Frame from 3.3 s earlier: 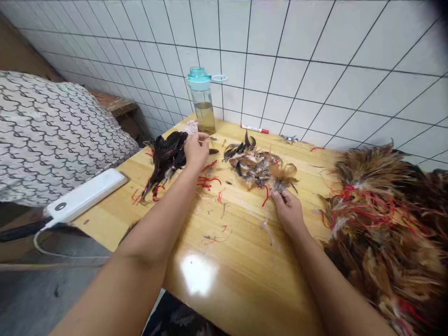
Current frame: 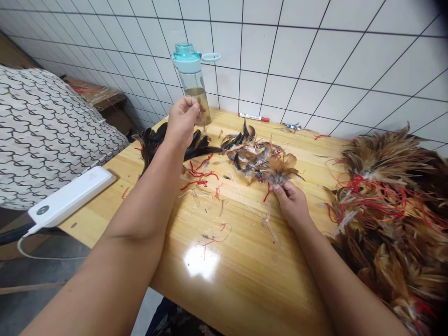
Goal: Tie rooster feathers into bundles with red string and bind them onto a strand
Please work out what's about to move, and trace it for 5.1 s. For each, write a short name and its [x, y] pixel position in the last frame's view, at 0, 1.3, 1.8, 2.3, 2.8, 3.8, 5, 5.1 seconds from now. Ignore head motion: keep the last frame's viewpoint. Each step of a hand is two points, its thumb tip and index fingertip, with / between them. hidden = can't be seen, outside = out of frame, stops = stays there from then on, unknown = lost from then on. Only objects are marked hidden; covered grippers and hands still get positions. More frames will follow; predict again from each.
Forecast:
left hand: [200, 101]/[198, 107] [243, 187]/[240, 190] [263, 184]/[261, 181] [255, 179]/[255, 183] [257, 177]/[257, 177] [263, 174]/[262, 173] [270, 176]/[268, 168] [271, 179]/[270, 172]
right hand: [273, 185]/[274, 195] [274, 183]/[273, 190] [274, 184]/[272, 189] [274, 183]/[274, 192] [269, 186]/[267, 193] [269, 186]/[266, 189] [275, 181]/[274, 187] [274, 183]/[272, 188]

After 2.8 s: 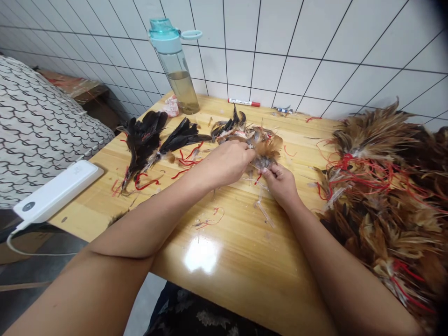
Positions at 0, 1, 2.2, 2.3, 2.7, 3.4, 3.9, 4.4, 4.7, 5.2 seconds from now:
left hand: [248, 160]/[248, 161] [253, 155]/[253, 155] [260, 157]/[258, 150] [261, 160]/[260, 154] [258, 161]/[260, 156] [266, 163]/[260, 159] [269, 174]/[259, 170] [264, 169]/[265, 167] [266, 171]/[265, 168] [203, 117]/[210, 115]
right hand: [261, 169]/[259, 176] [261, 169]/[258, 172] [266, 163]/[265, 169] [265, 164]/[264, 170] [262, 167]/[261, 173] [262, 167]/[260, 172] [260, 173]/[260, 180] [258, 173]/[257, 180] [258, 172]/[259, 180] [261, 168]/[264, 178]

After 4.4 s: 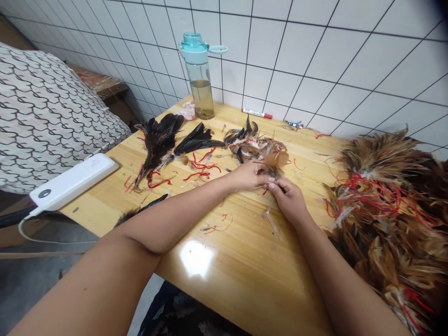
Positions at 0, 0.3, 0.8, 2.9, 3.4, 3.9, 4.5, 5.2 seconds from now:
small brown feather bundle: [275, 164] [277, 164] [279, 163] hidden [292, 162] [295, 161] [305, 160] hidden
left hand: [276, 181]/[276, 179] [278, 183]/[277, 180] [220, 125]/[225, 123] [280, 153]/[278, 151] [275, 161]/[276, 160] [280, 164]/[281, 163] [276, 161]/[277, 162] [272, 179]/[275, 182]

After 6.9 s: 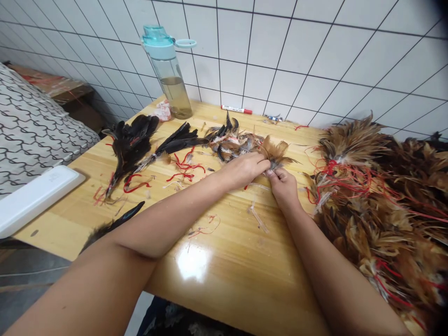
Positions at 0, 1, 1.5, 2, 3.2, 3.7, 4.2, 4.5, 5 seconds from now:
small brown feather bundle: [274, 154] [279, 153] [274, 155] hidden [283, 154] [257, 187] [262, 154] [273, 155] [255, 182]
left hand: [266, 170]/[263, 171] [238, 167]/[238, 168] [247, 169]/[247, 172] [253, 170]/[253, 173] [257, 170]/[256, 171] [267, 174]/[265, 178] [254, 168]/[253, 171] [265, 176]/[263, 182] [258, 169]/[257, 175]

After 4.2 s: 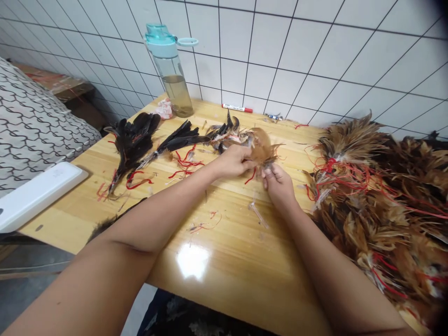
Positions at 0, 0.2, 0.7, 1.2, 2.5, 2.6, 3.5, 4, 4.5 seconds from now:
small brown feather bundle: [262, 151] [273, 153] [255, 179] [270, 152] [274, 151] [274, 152] [273, 155] [273, 162] [268, 154]
left hand: [254, 166]/[253, 169] [265, 174]/[263, 179] [259, 166]/[258, 172] [265, 171]/[262, 176] [266, 165]/[261, 170] [267, 166]/[263, 172] [272, 165]/[269, 163] [266, 170]/[272, 169] [258, 176]/[268, 176]
right hand: [265, 169]/[262, 178] [275, 167]/[270, 174] [261, 181]/[254, 180] [271, 166]/[268, 176] [266, 167]/[275, 176] [265, 167]/[274, 175] [261, 169]/[267, 175] [270, 168]/[268, 182] [262, 180]/[258, 187]

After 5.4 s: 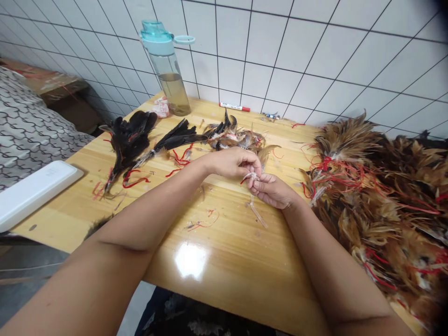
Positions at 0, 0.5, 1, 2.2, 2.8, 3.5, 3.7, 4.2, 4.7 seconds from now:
small brown feather bundle: [262, 160] [262, 161] [255, 169] [261, 172] stops
left hand: [249, 175]/[259, 177] [258, 174]/[259, 177] [254, 170]/[255, 172] [262, 172]/[260, 169] [262, 170]/[260, 167] [262, 173]/[259, 171] [261, 173]/[258, 171] [257, 174]/[260, 171] [257, 167]/[261, 168]
right hand: [253, 185]/[250, 184] [248, 185]/[246, 185] [258, 169]/[258, 167] stops

